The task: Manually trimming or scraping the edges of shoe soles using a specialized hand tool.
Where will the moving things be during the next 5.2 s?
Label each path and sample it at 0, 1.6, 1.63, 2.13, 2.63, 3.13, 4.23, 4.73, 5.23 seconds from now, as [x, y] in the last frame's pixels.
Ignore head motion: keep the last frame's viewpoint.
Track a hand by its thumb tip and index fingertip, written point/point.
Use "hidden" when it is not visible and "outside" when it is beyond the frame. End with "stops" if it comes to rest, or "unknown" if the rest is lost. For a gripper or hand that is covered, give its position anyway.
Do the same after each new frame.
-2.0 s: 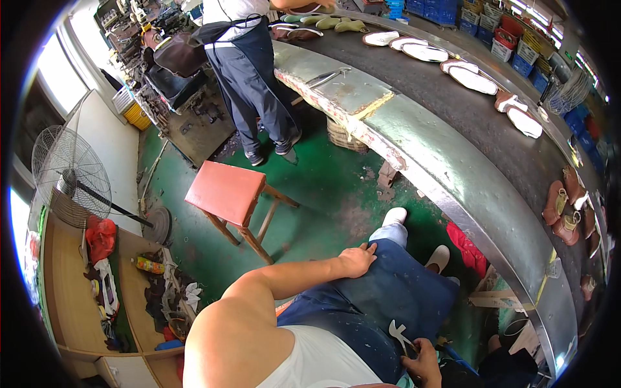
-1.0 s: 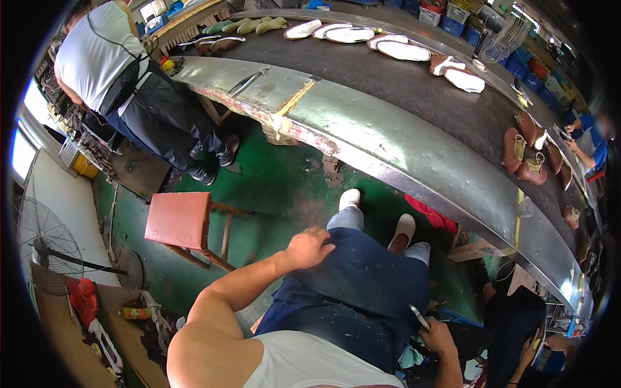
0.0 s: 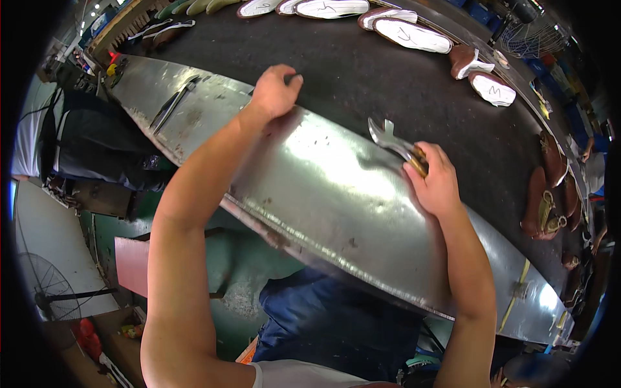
metal lasting pliers with brass-colored handles: [400, 147] [367, 157] [367, 155] [374, 164] [371, 342] [362, 359] [341, 337] [364, 375] [369, 346]
brown leather shoe with white underside: [332, 9] [336, 14] [338, 14] [294, 114] [300, 133] [321, 352] [313, 344] [317, 367] [332, 361]
brown leather shoe with white underside: [290, 6] [313, 4] [314, 3] [259, 90] [248, 141] stops
left hand: [299, 78]/[291, 72] [323, 20]/[303, 23] [324, 22]/[303, 25] [256, 130]/[228, 138] [341, 117]/[322, 85] [331, 338]/[338, 303] [320, 324]/[332, 305] [313, 363]/[322, 347] [316, 365]/[323, 335]
right hand: [408, 165]/[418, 146] [387, 172]/[395, 148] [386, 171]/[395, 148] [385, 185]/[398, 165] [359, 356]/[370, 347] [350, 376]/[352, 366] [334, 351]/[339, 343] [345, 385]/[352, 371] [351, 370]/[354, 347]

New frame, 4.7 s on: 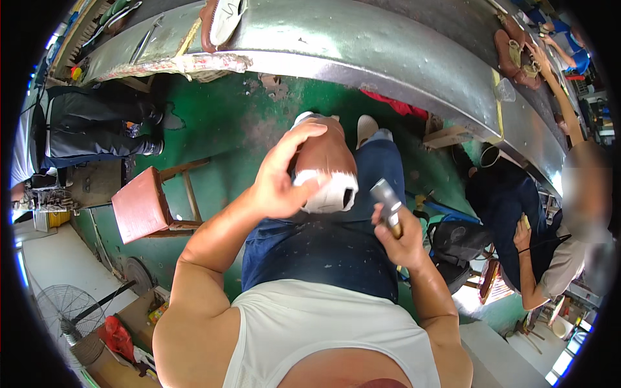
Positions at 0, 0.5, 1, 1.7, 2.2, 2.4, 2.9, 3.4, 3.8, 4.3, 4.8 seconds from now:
metal lasting pliers with brass-colored handles: [390, 206] [382, 169] [390, 176] [411, 197] [385, 193] [381, 184] [373, 187] [402, 186] [382, 172] [367, 216] [381, 201]
brown leather shoe with white underside: [326, 167] [345, 188] [352, 186] [365, 184] [364, 186] [361, 187] [358, 181] [363, 186] [359, 186] [361, 187] [367, 187]
left hand: [323, 180]/[322, 133] [333, 217]/[326, 162] [340, 181]/[346, 180] [393, 160]/[399, 124] [352, 161]/[362, 162] [352, 163]/[362, 164] [363, 160]/[362, 148] [366, 172]/[374, 155] [368, 172]/[366, 160] [370, 175]/[370, 163] [355, 205]/[346, 169]
right hand: [374, 228]/[375, 206] [373, 200]/[368, 184] [370, 201]/[371, 189] [401, 213]/[398, 204] [393, 215]/[396, 195] [393, 207]/[401, 201] [367, 204]/[363, 209] [405, 194]/[393, 206] [389, 187]/[391, 200] [378, 235]/[386, 228] [384, 220]/[385, 220]

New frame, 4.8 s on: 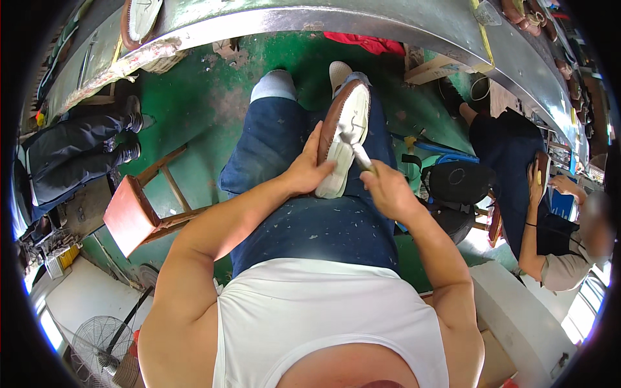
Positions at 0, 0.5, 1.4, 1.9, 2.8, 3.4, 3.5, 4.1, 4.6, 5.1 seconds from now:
metal lasting pliers with brass-colored handles: [359, 153] [384, 156] [381, 103] [350, 163] [354, 142] [368, 147] [368, 137] [390, 133] [364, 138] [393, 129]
brown leather shoe with white underside: [343, 139] [334, 115] [332, 145] [334, 144] [337, 140] [339, 139] [339, 138] [339, 138] [341, 141] [353, 114]
left hand: [332, 161]/[316, 124] [304, 84]/[337, 89] [317, 129]/[322, 134] [318, 173]/[319, 132] [313, 137]/[314, 125] [331, 149]/[339, 122] [330, 147]/[338, 120] [337, 148]/[351, 127] [329, 155]/[315, 123] [341, 145]/[324, 93]
right hand: [366, 174]/[369, 174] [384, 161]/[370, 168] [354, 129]/[372, 118] [371, 185]/[368, 157] [375, 165]/[375, 140] [385, 166]/[386, 152] [389, 155]/[391, 141] [391, 161]/[392, 160] [368, 157]/[375, 152] [381, 135]/[371, 145]

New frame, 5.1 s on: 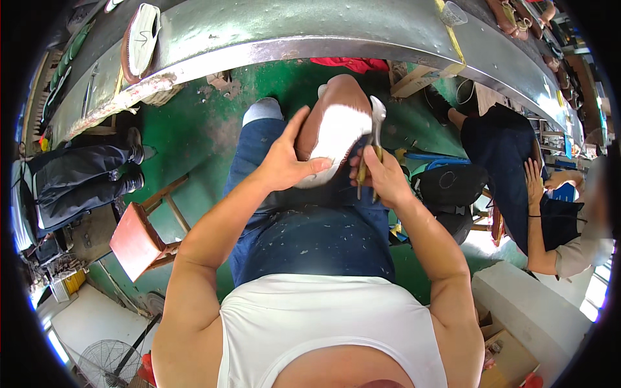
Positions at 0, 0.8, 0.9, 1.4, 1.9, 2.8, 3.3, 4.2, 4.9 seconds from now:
metal lasting pliers with brass-colored handles: [376, 141] [351, 98] [357, 88] [359, 81] [384, 5] [376, 6] [387, 2] [306, 160] [309, 150]
brown leather shoe with white underside: [334, 130] [298, 126] [300, 113] [296, 85] [281, 17] outside stops
brown leather shoe with white underside: [141, 42] [141, 42] [141, 42] [141, 42] [141, 42] [141, 63] [245, 123] [280, 165] [285, 166]
left hand: [327, 160]/[308, 113] [290, 132]/[281, 117] [294, 134]/[263, 101] [321, 146]/[268, 97] [277, 35]/[274, 18] [143, 17]/[131, 20] [212, 79]/[219, 56] [270, 136]/[268, 105] [270, 131]/[269, 109]
right hand: [365, 148]/[357, 158] [322, 136]/[322, 119] [323, 128]/[326, 107] [338, 101]/[344, 94] [390, 17]/[401, 8] [386, 20]/[397, 9] [390, 20]/[401, 8] [313, 176]/[303, 180] [311, 170]/[315, 171]

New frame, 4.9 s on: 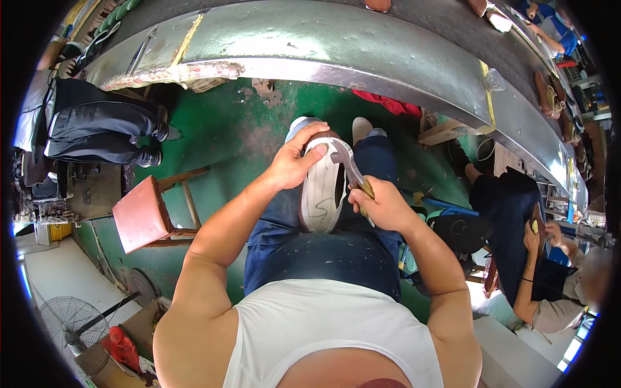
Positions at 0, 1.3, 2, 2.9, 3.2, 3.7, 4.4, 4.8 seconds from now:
metal lasting pliers with brass-colored handles: [354, 175] [359, 164] [361, 167] [384, 200] [370, 197] [364, 200] [394, 170] [382, 173]
brown leather shoe with white underside: [323, 183] [329, 178] [333, 175] [354, 184] stops
left hand: [324, 148]/[327, 128] [306, 159]/[309, 151] [326, 173]/[311, 153] [341, 205]/[346, 169] [345, 198]/[346, 175] [336, 168]/[339, 170] [354, 183]/[363, 160] [346, 201]/[348, 176]
right hand: [353, 192]/[354, 194] [339, 184]/[347, 172] [348, 194]/[353, 180] [389, 219]/[392, 215] [388, 217]/[388, 201] [376, 220]/[376, 202] [392, 191]/[397, 190] [382, 186]/[389, 184]

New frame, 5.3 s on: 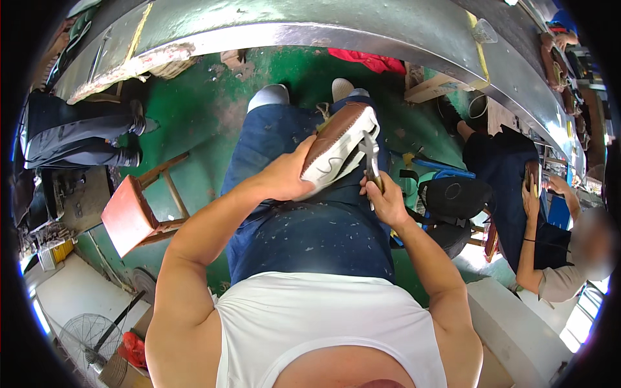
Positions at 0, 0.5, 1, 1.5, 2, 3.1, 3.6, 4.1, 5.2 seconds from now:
metal lasting pliers with brass-colored handles: [373, 163] [390, 167] [357, 157] [359, 159] [351, 154] [376, 134] [350, 177] [351, 204] [372, 147]
brown leather shoe with white underside: [337, 150] [333, 138] [331, 156] [331, 156] [328, 156] [332, 156] [330, 154] [336, 155] [339, 152]
left hand: [311, 184]/[312, 137] [362, 92]/[355, 81] [322, 125]/[334, 128] [320, 127]/[333, 128] [324, 128]/[330, 127] [349, 138]/[339, 128] [347, 138]/[341, 128] [342, 161]/[328, 127] [334, 170]/[317, 130]
right hand: [366, 183]/[366, 181] [381, 188]/[378, 181] [374, 179]/[376, 152] [366, 183]/[365, 180] [356, 172]/[363, 172] [379, 152]/[385, 164] [361, 195]/[365, 184] [362, 220]/[371, 214] [374, 147]/[370, 160]

